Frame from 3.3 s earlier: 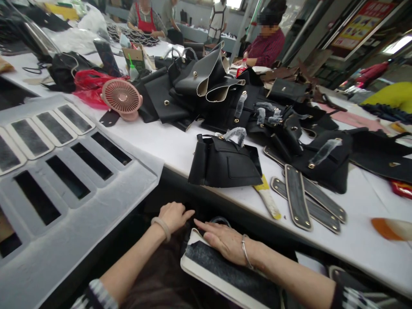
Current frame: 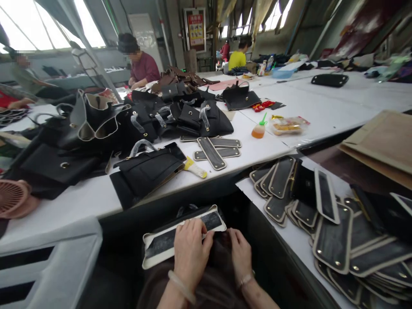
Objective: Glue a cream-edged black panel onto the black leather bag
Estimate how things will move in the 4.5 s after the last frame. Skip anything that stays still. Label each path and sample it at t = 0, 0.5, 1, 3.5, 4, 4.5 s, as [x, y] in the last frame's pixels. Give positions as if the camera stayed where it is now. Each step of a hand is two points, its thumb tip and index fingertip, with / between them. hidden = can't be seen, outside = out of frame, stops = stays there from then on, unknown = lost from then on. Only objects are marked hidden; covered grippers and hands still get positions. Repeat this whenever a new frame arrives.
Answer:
black leather bag with cream-edged panel: [177, 235] [178, 235] [179, 232] [182, 235] [178, 228] [188, 222]
left hand: [208, 229]/[206, 236] [205, 231]/[206, 236] [183, 246]/[186, 250] unknown
right hand: [230, 232]/[226, 232] [217, 258]/[210, 239] [200, 263]/[195, 243] [233, 216]/[228, 220] unknown

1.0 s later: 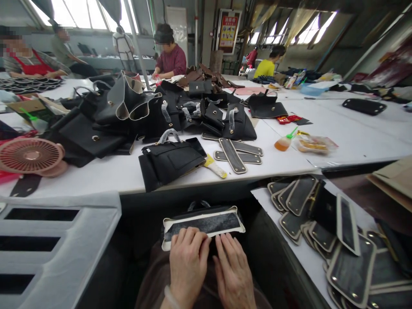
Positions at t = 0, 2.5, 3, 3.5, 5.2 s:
black leather bag with cream-edged panel: [201, 224] [197, 228] [199, 221] [206, 217] [214, 219]
right hand: [219, 259]/[217, 239] [252, 221]/[244, 224] unknown

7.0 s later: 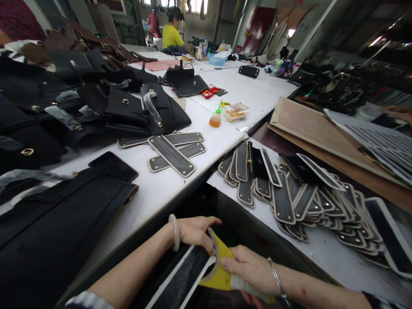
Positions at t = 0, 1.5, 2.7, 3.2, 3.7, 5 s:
black leather bag with cream-edged panel: [179, 279] outside [179, 305] [183, 293] [178, 303] [182, 297]
yellow scraper tool: [225, 270] outside [205, 223] [212, 217] [219, 212] [211, 229]
left hand: [216, 259]/[222, 224] [221, 263]/[217, 224] [202, 245]/[211, 239] [199, 240]/[207, 234] [200, 243]/[203, 247] [198, 244]/[204, 228]
right hand: [220, 259]/[222, 275] outside [197, 225]/[193, 238] unknown

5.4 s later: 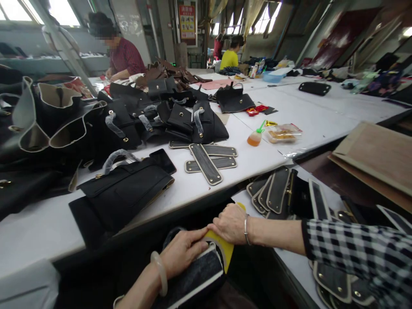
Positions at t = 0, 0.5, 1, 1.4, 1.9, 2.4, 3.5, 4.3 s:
black leather bag with cream-edged panel: [185, 276] [182, 280] [171, 292] [176, 286] [173, 283] [156, 305] outside [155, 300]
yellow scraper tool: [225, 243] [225, 250] [223, 266] [226, 232] [206, 248] [139, 281] [128, 287] [143, 272]
left hand: [209, 243]/[218, 231] [211, 244]/[217, 246] [208, 242]/[214, 245] [207, 247]/[203, 260] [110, 275]/[134, 260] outside/[127, 293] outside/[107, 294] outside/[123, 286]
right hand: [208, 225]/[220, 227] [210, 229]/[222, 233] [211, 242]/[223, 249] [224, 223]/[225, 241] [197, 242]/[202, 236] [123, 286]/[142, 266] outside/[109, 294] [120, 278]/[138, 280]

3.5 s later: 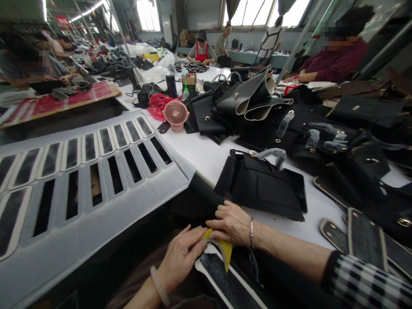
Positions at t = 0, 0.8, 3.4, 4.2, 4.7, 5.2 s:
black leather bag with cream-edged panel: [229, 282] [235, 289] [245, 292] [262, 300] [267, 305] outside
yellow scraper tool: [222, 245] [239, 255] [197, 278] [207, 283] [215, 285] [221, 302]
left hand: [207, 242]/[213, 229] [208, 239]/[216, 237] [205, 218]/[208, 222] [228, 236]/[238, 251] [234, 240]/[237, 252] [210, 217]/[225, 225]
right hand: [209, 237]/[208, 226] [231, 239]/[225, 248] [200, 263]/[178, 261] [203, 264]/[176, 274] [208, 265]/[184, 282] [223, 289]/[198, 296]

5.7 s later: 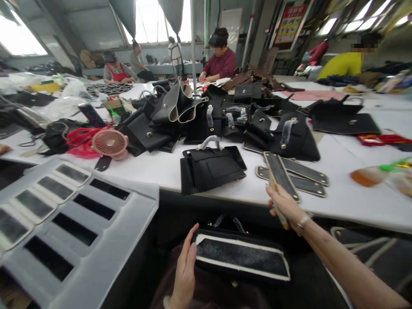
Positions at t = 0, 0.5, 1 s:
black leather bag with cream-edged panel: [239, 255] [229, 253] [231, 255]
yellow scraper tool: [276, 196] [259, 181] [257, 179]
left hand: [191, 244]/[194, 228] [193, 227]/[200, 224] [197, 231]/[201, 227]
right hand: [261, 184]/[262, 182] [268, 194]/[263, 196] [280, 248]/[267, 237]

